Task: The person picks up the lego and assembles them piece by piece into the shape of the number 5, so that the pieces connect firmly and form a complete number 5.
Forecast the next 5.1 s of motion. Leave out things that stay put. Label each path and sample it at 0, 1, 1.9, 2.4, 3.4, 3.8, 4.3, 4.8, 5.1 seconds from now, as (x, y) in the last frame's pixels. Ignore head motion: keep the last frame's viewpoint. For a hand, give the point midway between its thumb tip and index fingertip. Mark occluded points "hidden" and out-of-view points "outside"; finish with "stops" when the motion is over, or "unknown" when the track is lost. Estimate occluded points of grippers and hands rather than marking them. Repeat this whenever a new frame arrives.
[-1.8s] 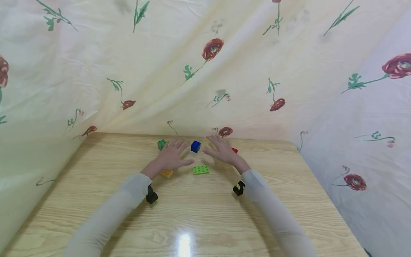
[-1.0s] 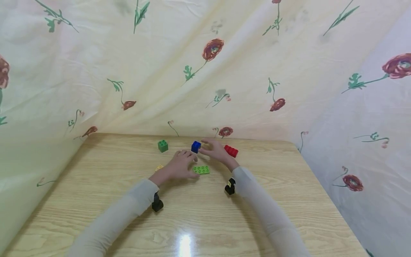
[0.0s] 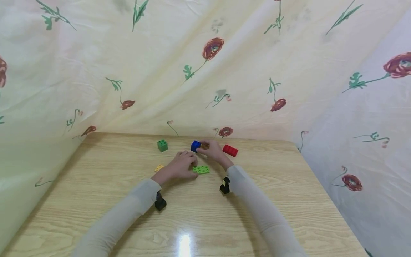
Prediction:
blue square lego brick: (195, 146) (198, 145) (202, 150) (205, 151) (206, 158) (206, 161) stops
right hand: (204, 146) (206, 146) (211, 150) (214, 151) (215, 158) (215, 160) stops

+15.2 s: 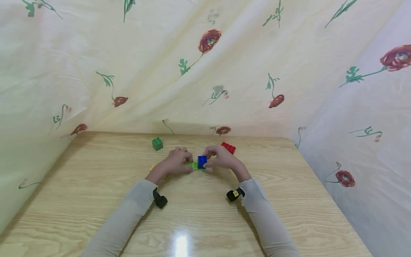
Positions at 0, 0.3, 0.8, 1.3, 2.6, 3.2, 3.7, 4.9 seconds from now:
right hand: (210, 163) (210, 163) (210, 163) (210, 163) (210, 163) (210, 163) (210, 163) (237, 146)

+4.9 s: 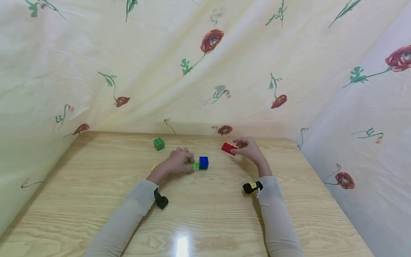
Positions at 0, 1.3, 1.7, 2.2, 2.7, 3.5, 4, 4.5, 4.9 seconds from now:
long red lego brick: (229, 148) (229, 148) (228, 149) (227, 151) (225, 152) (215, 149) (206, 152) (202, 154) (201, 155)
right hand: (239, 146) (240, 152) (240, 153) (238, 153) (236, 155) (227, 152) (219, 153) (215, 155) (213, 156)

